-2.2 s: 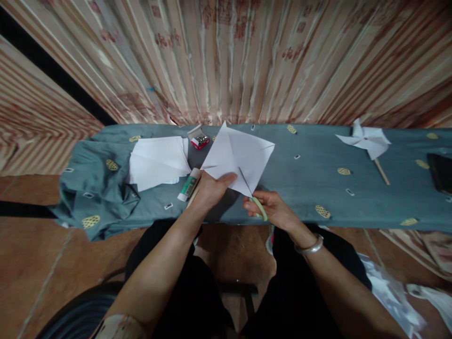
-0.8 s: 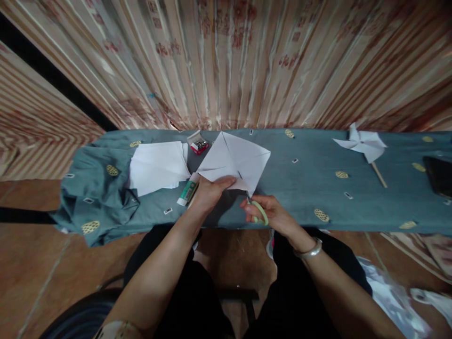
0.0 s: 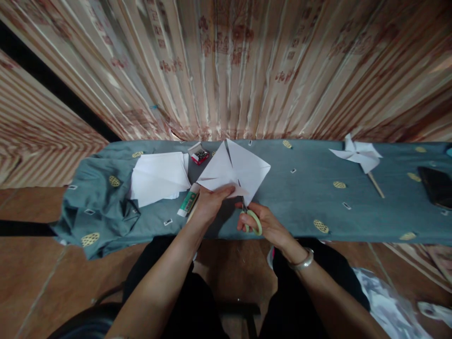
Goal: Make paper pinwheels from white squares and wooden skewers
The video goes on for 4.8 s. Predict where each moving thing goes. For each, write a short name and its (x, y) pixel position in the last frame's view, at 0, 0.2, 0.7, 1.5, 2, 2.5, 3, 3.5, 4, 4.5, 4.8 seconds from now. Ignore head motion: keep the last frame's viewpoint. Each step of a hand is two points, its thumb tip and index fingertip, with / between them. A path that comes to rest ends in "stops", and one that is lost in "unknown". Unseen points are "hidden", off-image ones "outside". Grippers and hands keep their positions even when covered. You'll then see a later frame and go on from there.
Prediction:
white paper square with diagonal cuts: (235, 170) (234, 170) (234, 168) (235, 169) (235, 170) (235, 173) (235, 175) (252, 192) (249, 197) (245, 195) (245, 195)
green-handled scissors: (248, 213) (248, 212) (249, 211) (249, 212) (249, 211) (249, 215) (283, 225) (295, 194) (298, 191) stops
left hand: (235, 186)/(228, 177) (234, 186)/(228, 178) (234, 184)/(229, 177) (235, 186)/(228, 177) (235, 186)/(227, 177) (236, 188)/(229, 178) (237, 186)/(229, 177) (251, 201)/(242, 191) (232, 210)/(220, 186) (228, 214)/(235, 202) (237, 215)/(238, 200)
right hand: (236, 218)/(235, 209) (237, 216)/(235, 208) (237, 216)/(235, 207) (236, 217)/(236, 210) (236, 219)/(241, 220) (238, 221)/(238, 213) (272, 235)/(269, 217) (297, 199)/(303, 193) (298, 195)/(304, 190) (279, 189)/(274, 183) (259, 187)/(255, 184)

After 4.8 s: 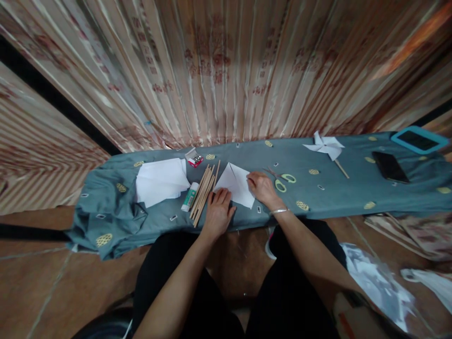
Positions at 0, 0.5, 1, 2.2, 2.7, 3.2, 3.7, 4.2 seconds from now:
small red box of pins: (194, 160) (194, 160) (194, 160) (194, 160) (195, 159) (227, 175) stops
left hand: (233, 206)/(233, 194) (233, 206)/(231, 194) (231, 207)/(229, 194) (196, 176)/(183, 162) (199, 166)/(182, 149) (229, 183)/(219, 159) (226, 185)/(224, 161) (227, 185)/(224, 161)
right hand: (249, 180)/(245, 179) (230, 182)/(237, 178) (229, 184)/(236, 177) (235, 177)/(235, 176) (243, 174)/(240, 170) (236, 174)/(231, 174) (235, 176)/(229, 179) (233, 178)/(229, 180)

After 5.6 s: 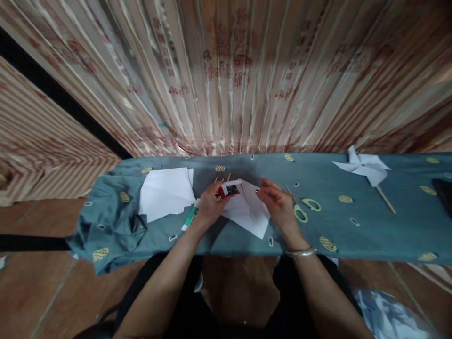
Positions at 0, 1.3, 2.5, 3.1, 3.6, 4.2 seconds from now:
small red box of pins: (229, 190) (204, 180) stops
green and white glue stick: (190, 218) (190, 218) (220, 207) (251, 204) (267, 190) (262, 194)
white glue stick cap: (184, 227) (184, 227) (212, 195) (235, 209) (233, 203) hidden
left hand: (229, 197)/(229, 183) (204, 186)/(204, 173) (217, 204)/(215, 198) (244, 217)/(240, 207) (241, 209)/(238, 203) (256, 234)/(260, 226)
right hand: (257, 194)/(255, 196) (225, 182)/(222, 187) (226, 215)/(223, 207) (253, 209)/(250, 203) (265, 193)/(264, 197) (256, 201)/(258, 200)

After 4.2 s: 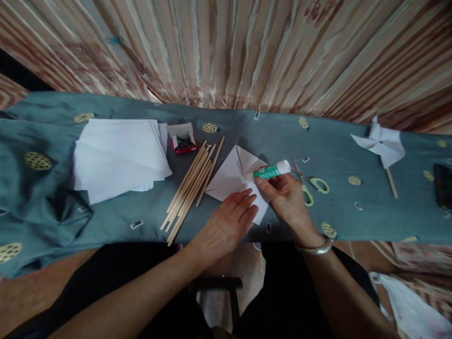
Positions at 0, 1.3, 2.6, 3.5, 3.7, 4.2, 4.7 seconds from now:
green and white glue stick: (269, 171) (261, 172) (258, 176) (259, 176) (260, 175) (282, 163) (267, 173)
left hand: (252, 221)/(257, 211) (253, 220)/(258, 212) (252, 220)/(260, 208) (253, 219)/(260, 210) (253, 219)/(258, 210) (253, 222)/(258, 212) (240, 192)/(239, 179)
right hand: (256, 179)/(258, 177) (249, 180)/(253, 178) (247, 185)/(248, 179) (249, 185)/(252, 178) (249, 185)/(253, 177) (267, 167)/(269, 168) (264, 177)/(260, 173)

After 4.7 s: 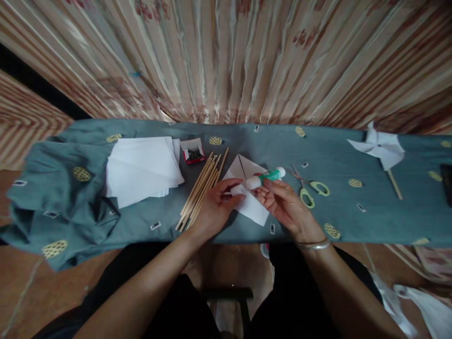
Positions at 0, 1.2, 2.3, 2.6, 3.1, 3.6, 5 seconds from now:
green and white glue stick: (267, 178) (237, 190) (179, 191) stops
white glue stick cap: (238, 190) (221, 197) (168, 202) stops
left hand: (244, 195)/(242, 184) (230, 200)/(230, 187) (246, 216)/(249, 207) (246, 211)/(246, 211) (243, 205)/(245, 203) stops
right hand: (263, 181)/(261, 178) (230, 197)/(230, 194) (271, 203)/(259, 196) (269, 203)/(260, 197) (254, 198)/(251, 200) (251, 196)/(252, 200) (251, 195)/(248, 196)

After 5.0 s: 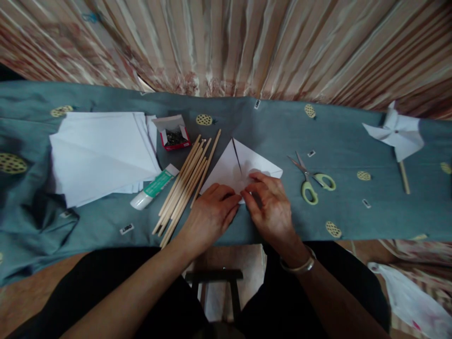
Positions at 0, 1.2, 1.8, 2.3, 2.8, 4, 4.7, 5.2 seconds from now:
white paper square with diagonal cuts: (239, 171) (240, 169) (250, 183) (260, 194) (259, 190) (253, 185) stops
left hand: (237, 205)/(242, 200) (236, 205)/(241, 200) (234, 204)/(242, 198) (246, 206)/(249, 195) (253, 223)/(251, 220) (247, 218)/(249, 214) (246, 217)/(247, 216) (245, 216)/(245, 217)
right hand: (245, 191)/(243, 191) (247, 196)/(234, 186) (277, 172)/(276, 155) (284, 202)/(289, 185) (284, 215)/(265, 207) (256, 201)/(255, 194) (254, 201)/(251, 193) (264, 203)/(246, 193)

